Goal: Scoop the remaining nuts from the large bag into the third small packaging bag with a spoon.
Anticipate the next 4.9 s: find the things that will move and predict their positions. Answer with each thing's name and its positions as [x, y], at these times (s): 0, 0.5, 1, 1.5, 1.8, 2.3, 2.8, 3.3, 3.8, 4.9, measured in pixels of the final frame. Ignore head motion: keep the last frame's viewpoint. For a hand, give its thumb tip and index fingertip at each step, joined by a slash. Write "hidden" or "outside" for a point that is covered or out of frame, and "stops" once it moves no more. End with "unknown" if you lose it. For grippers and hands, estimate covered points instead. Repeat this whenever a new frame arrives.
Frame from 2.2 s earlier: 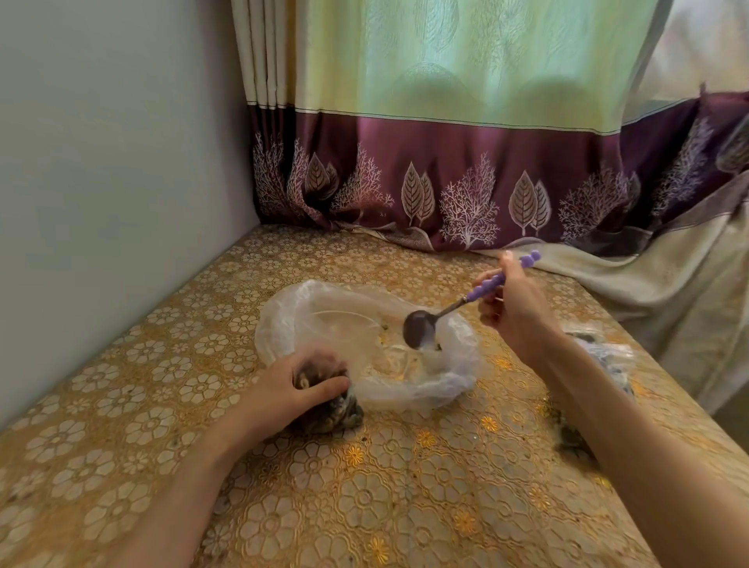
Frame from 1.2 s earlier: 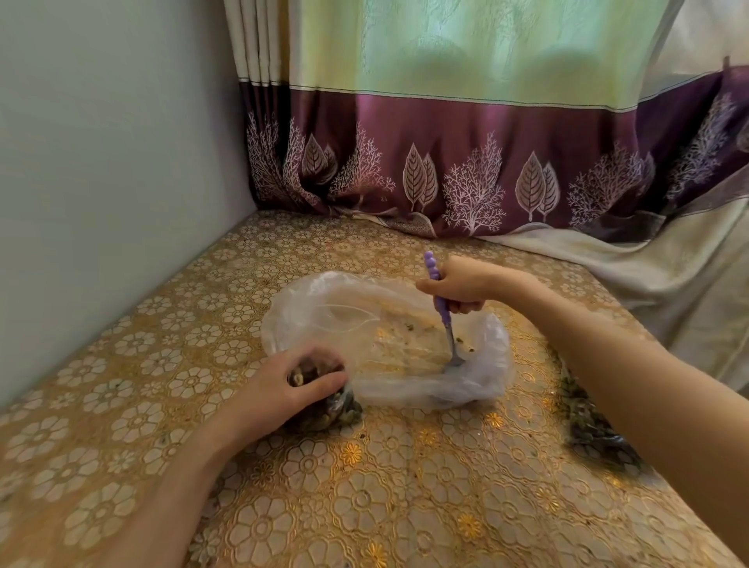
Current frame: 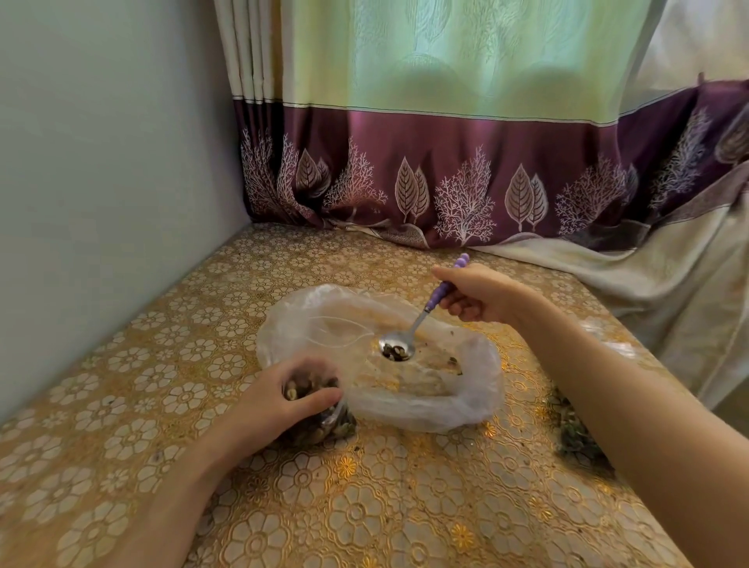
metal spoon with purple handle: [429, 307] [389, 252] [416, 235] [452, 302] [454, 319] [459, 332] [456, 306] [457, 333] [462, 342] [460, 309]
large translucent plastic bag: [380, 357] [380, 357] [380, 357] [380, 357] [380, 357] [393, 367] [387, 362] [390, 368] [397, 373] [402, 382]
right hand: [428, 272]/[430, 309] [394, 200]/[392, 252] [431, 183]/[423, 224] [435, 263]/[445, 294] [429, 290]/[448, 319] [431, 301]/[457, 334] [439, 266]/[447, 296] [430, 295]/[444, 324] [433, 306]/[451, 334] [450, 273]/[458, 307]

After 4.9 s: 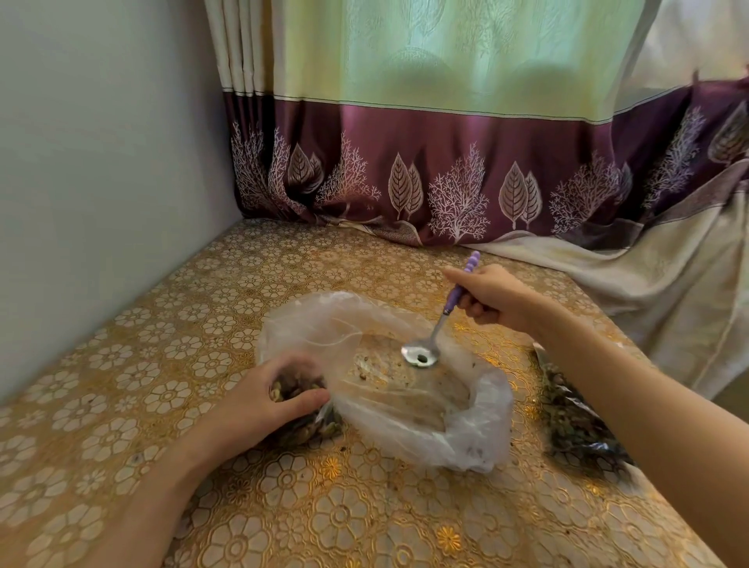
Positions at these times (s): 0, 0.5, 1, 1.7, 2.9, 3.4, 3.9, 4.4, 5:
metal spoon with purple handle: [449, 308] [369, 258] [466, 308] [449, 331] [377, 333] [412, 304] [375, 255] [440, 275] [436, 363]
small open zip bag of nuts: [302, 395] [299, 395] [300, 394] [299, 387] [290, 383] stops
left hand: [327, 397]/[328, 363] [331, 395]/[325, 356] [327, 391]/[326, 362] [322, 384]/[321, 359] [311, 377]/[313, 351] [317, 383]/[313, 356] stops
right hand: [441, 271]/[448, 306] [371, 211]/[370, 258] [471, 268]/[468, 302] [459, 293]/[449, 331] [381, 304]/[376, 336] [422, 277]/[410, 305] [383, 211]/[377, 255] [455, 233]/[444, 270] [426, 318]/[431, 349]

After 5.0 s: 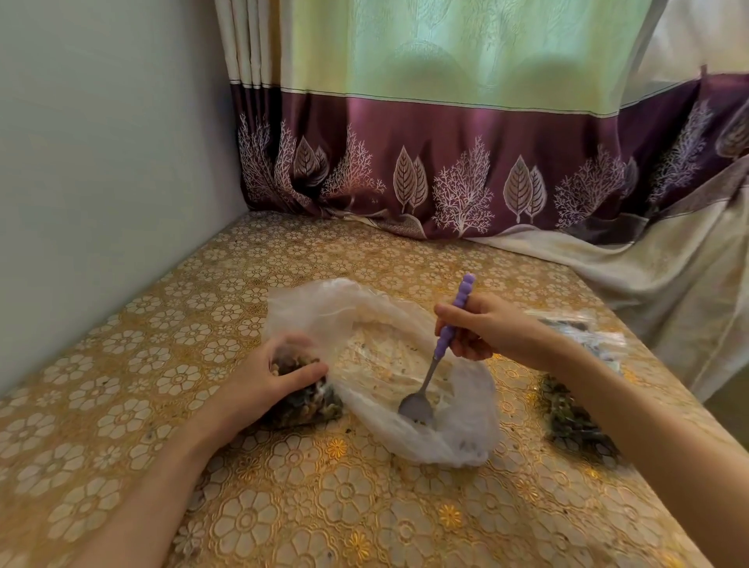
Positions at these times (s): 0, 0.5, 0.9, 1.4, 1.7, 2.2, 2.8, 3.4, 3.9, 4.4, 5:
metal spoon with purple handle: [441, 349] [454, 370] [457, 369] [449, 329] [421, 255] [378, 238] [537, 350] [485, 342] [454, 303] [498, 267] [489, 369]
large translucent plastic bag: [392, 372] [396, 378] [398, 376] [399, 374] [400, 374] [400, 374] [400, 374] [408, 374] [355, 430] [382, 486] [382, 486]
small open zip bag of nuts: [302, 367] [302, 367] [302, 366] [302, 367] [300, 368] [300, 369] [306, 365] [305, 339] [295, 264] [293, 352] [354, 358]
left hand: [326, 368]/[322, 342] [326, 371]/[322, 343] [325, 371]/[322, 343] [328, 373]/[323, 345] [328, 374]/[323, 346] [327, 373]/[323, 345] [329, 365]/[330, 347] [327, 351]/[330, 324] [332, 267]/[323, 259] [320, 350]/[322, 343] [375, 352]/[373, 345]
right hand: [432, 305]/[436, 336] [433, 332]/[447, 368] [438, 332]/[453, 373] [449, 289]/[450, 327] [434, 213]/[426, 251] [387, 189]/[380, 234] [495, 291]/[508, 316] [480, 360]/[488, 366] [435, 306]/[433, 323] [482, 209]/[465, 232] [503, 342]/[490, 360]

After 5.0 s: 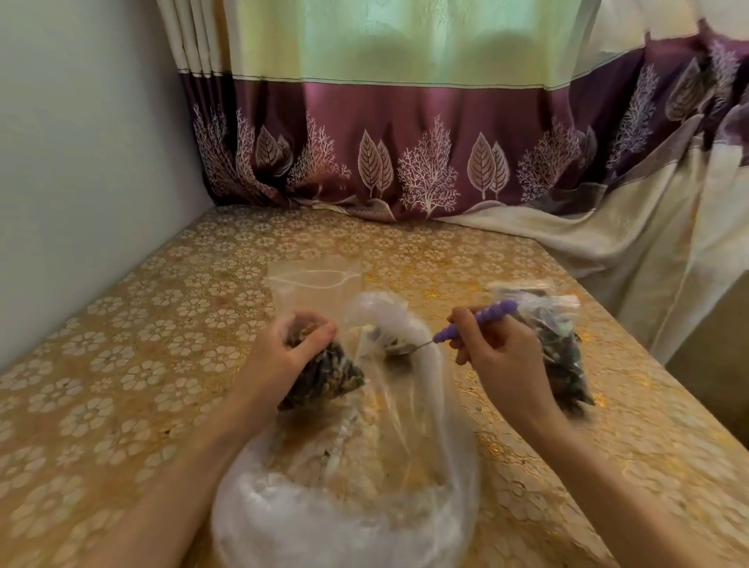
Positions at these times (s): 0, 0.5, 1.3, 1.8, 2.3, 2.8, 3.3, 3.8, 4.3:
metal spoon with purple handle: [446, 335] [418, 334] [457, 350] [424, 331] [428, 336] [438, 341] [450, 353] [461, 356] [457, 260]
small open zip bag of nuts: [316, 335] [319, 347] [320, 350] stops
left hand: [334, 327]/[335, 322] [335, 340]/[333, 334] [338, 345]/[335, 337] [338, 345]/[336, 339] [339, 342]/[335, 339] [339, 340]/[336, 339] [339, 338]/[334, 337] [341, 343]/[337, 338] [351, 350]/[339, 335]
right hand: [457, 308]/[447, 327] [426, 318]/[416, 335] [471, 339]/[458, 343] [439, 315]/[416, 334] [437, 326]/[428, 336] [450, 338]/[435, 333] [465, 349]/[450, 345] [477, 349]/[461, 352] [476, 246]/[460, 251]

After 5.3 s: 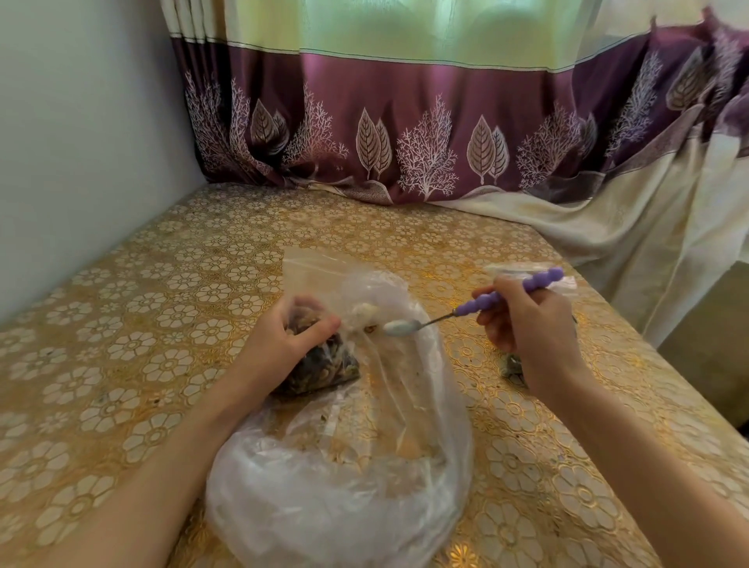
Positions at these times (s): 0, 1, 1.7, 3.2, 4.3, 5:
metal spoon with purple handle: [468, 307] [429, 321] [438, 318] [433, 323] [485, 265] [484, 262]
right hand: [493, 279]/[474, 297] [442, 313]/[427, 315] [455, 299]/[439, 311] [449, 305]/[431, 314] [507, 250]/[488, 256] [513, 240]/[494, 258]

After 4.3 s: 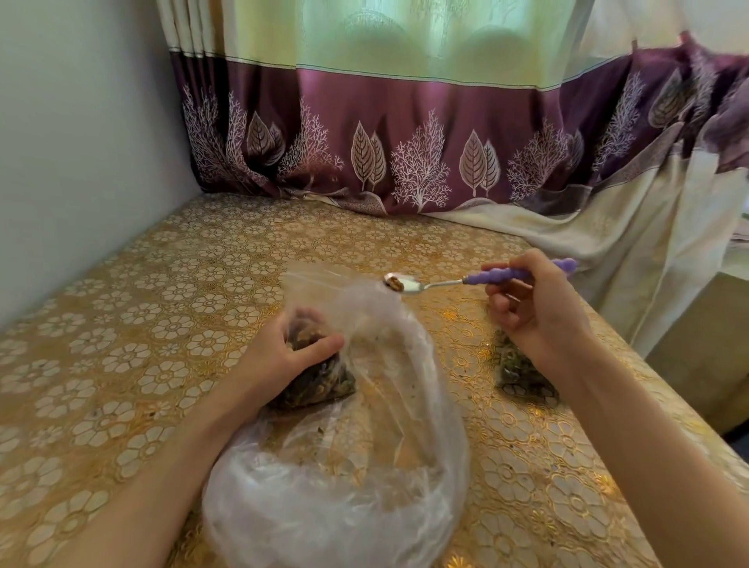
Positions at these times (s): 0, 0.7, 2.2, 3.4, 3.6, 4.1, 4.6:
metal spoon with purple handle: [477, 279] [477, 276] [419, 268] [434, 239] [450, 251] [471, 260] [488, 293]
large translucent plastic bag: [342, 431] [342, 431] [351, 418] [321, 385] [320, 388] [345, 383] [350, 388]
small open zip bag of nuts: [316, 338] [316, 339] [313, 336] [197, 295] [199, 294] [178, 306] [178, 306]
left hand: [344, 340]/[332, 319] [340, 336]/[332, 319] [334, 333]/[330, 322] [226, 282]/[200, 284] [222, 278]/[197, 277] [341, 305]/[344, 283] [422, 392]/[396, 339]
right hand: [499, 264]/[480, 270] [505, 254]/[486, 272] [370, 268]/[378, 268] [405, 253]/[423, 258] [415, 260]/[427, 264] [450, 272]/[458, 271] [425, 274]/[437, 298]

